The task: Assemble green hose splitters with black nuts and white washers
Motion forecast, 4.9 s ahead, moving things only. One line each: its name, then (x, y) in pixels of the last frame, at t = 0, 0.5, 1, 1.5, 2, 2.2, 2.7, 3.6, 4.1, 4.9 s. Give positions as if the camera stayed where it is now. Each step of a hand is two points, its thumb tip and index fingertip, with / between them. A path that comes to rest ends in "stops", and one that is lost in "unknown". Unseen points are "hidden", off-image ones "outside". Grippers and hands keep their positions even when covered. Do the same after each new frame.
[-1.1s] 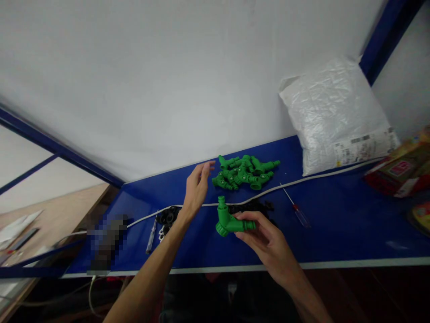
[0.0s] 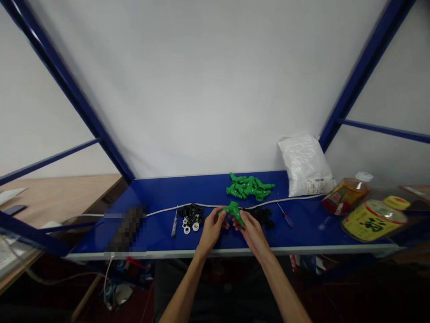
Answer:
green Y-shaped hose splitter: (233, 211) (227, 223) (228, 217) (224, 225) stops
left hand: (226, 212)/(228, 210) (223, 211)/(228, 212) (218, 218)/(220, 213) (212, 226)/(217, 221) (216, 229)/(219, 231) stops
right hand: (241, 213)/(237, 215) (228, 225)/(231, 223) (228, 219)/(230, 227) (220, 234)/(228, 240) (226, 234)/(230, 241) (225, 233)/(229, 239) (241, 211)/(238, 207) (242, 217)/(241, 209) (251, 217)/(240, 211) (245, 214)/(242, 213)

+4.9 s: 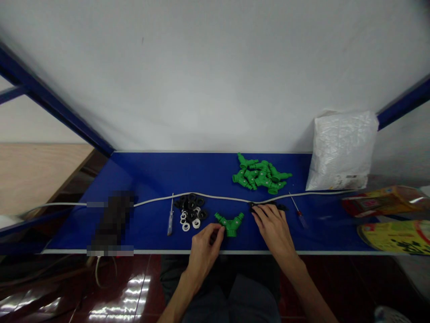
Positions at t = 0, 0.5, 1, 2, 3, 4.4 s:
small black valve knob with screw: hidden (257, 211) (257, 218) (258, 221) (252, 224) (245, 224)
left hand: (223, 230)/(224, 232) (222, 230)/(224, 232) (222, 229)/(223, 232) (221, 227)/(222, 230) (228, 229)/(227, 219) (234, 234)/(216, 213)
right hand: (255, 213)/(250, 208) (260, 213)/(257, 207) (257, 221)/(255, 216) (258, 223)/(260, 221) (256, 224)/(255, 220) (248, 227)/(245, 220)

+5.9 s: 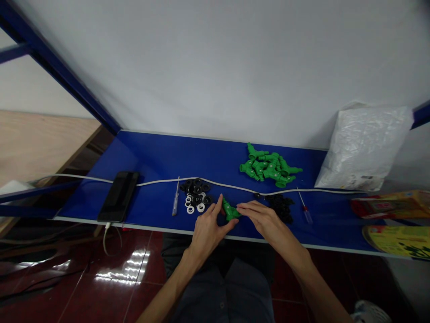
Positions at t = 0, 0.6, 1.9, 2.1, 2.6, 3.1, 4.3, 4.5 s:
left hand: (234, 219)/(222, 194) (234, 219)/(222, 194) (234, 219)/(223, 193) (235, 219)/(223, 194) (234, 219)/(223, 194) (233, 221)/(222, 195) (233, 219)/(231, 205) (238, 219)/(238, 206)
right hand: (250, 215)/(232, 211) (250, 216)/(234, 217) (248, 215)/(232, 213) (250, 215)/(233, 212) (249, 217)/(233, 218) (241, 210)/(236, 212) (284, 205)/(282, 201) (302, 209)/(305, 209)

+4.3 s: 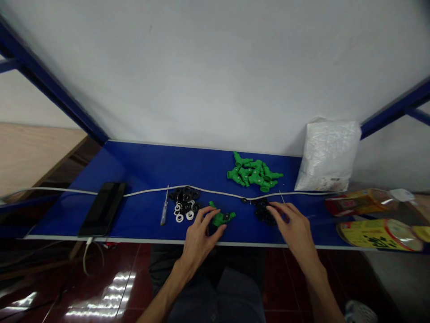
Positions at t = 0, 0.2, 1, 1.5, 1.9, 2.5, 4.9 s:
red-handled screwdriver: (284, 202) (288, 210) (244, 208) (234, 207) (233, 208) (232, 220) hidden
left hand: (222, 225)/(220, 212) (227, 224)/(227, 212) (226, 219)/(226, 212) (226, 219)/(225, 212) (226, 219)/(226, 213) (226, 218)/(224, 213) (213, 227)/(215, 206)
right hand: (268, 208)/(267, 205) (284, 211)/(288, 211) (246, 211)/(246, 209) (240, 209)/(240, 209) (240, 210)/(240, 209) (243, 226)/(233, 217) (248, 212)/(225, 203)

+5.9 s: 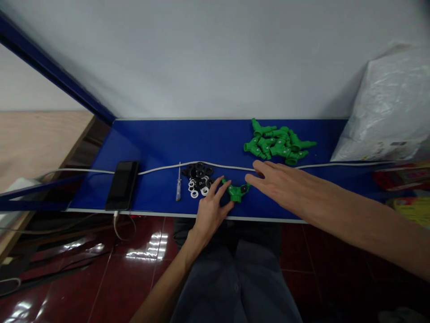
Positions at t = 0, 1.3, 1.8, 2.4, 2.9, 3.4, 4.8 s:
green Y-shaped hose splitter: (236, 192) (234, 180) stops
small black valve knob with screw: (243, 188) (241, 176) stops
left hand: (230, 201)/(231, 182) (226, 186)/(226, 171) stops

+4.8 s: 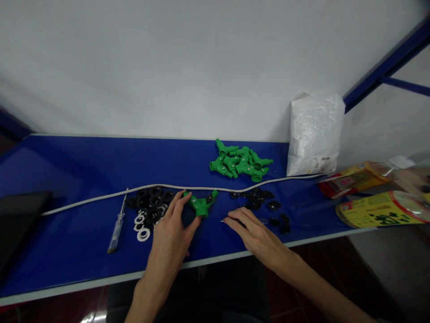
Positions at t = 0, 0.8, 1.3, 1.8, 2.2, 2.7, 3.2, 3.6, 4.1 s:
red-handled screwdriver: (241, 222) (255, 211) stops
small black valve knob: hidden hidden hidden hidden hidden hidden (277, 214) (286, 212) (285, 212)
right hand: (241, 226)/(222, 221) (268, 198)/(267, 191) (278, 223)/(280, 212) (285, 223)/(283, 216) (278, 212)/(278, 204) (278, 204)/(276, 197) (281, 219)/(280, 213) (291, 215)/(291, 209) (284, 216)/(287, 208)

